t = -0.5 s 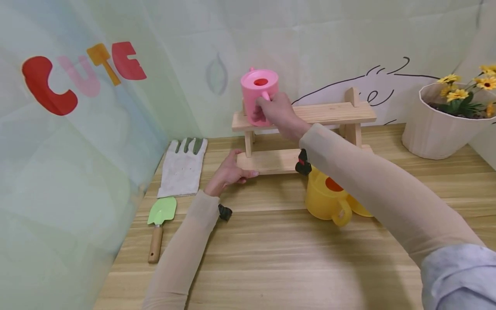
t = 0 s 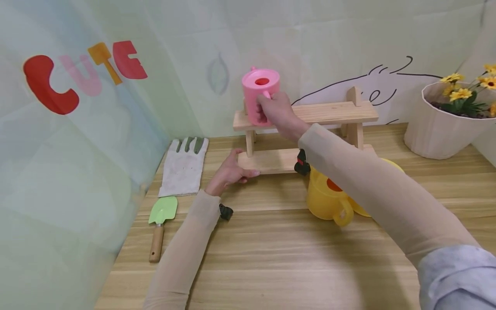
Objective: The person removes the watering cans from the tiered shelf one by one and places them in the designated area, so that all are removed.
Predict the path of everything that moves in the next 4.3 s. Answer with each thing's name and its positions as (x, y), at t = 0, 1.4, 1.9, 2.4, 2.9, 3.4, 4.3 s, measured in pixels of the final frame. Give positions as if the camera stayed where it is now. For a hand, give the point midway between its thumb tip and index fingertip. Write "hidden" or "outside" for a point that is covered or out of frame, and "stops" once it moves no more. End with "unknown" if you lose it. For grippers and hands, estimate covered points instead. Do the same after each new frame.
pink watering can: (260, 96) (259, 102) (263, 103) (267, 114) (270, 129) (272, 148) (277, 176)
right hand: (248, 104) (253, 110) (260, 115) (267, 130) (272, 147) (275, 167) (277, 194)

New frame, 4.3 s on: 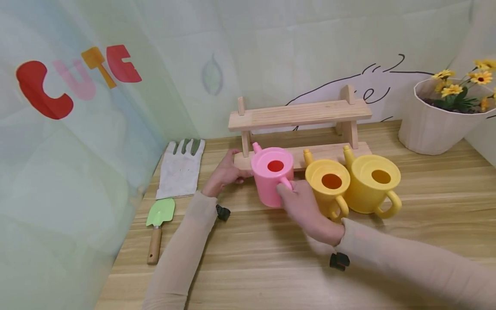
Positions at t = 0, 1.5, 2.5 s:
pink watering can: (273, 176) (273, 187) (273, 188)
right hand: (273, 193) (272, 208) (273, 210)

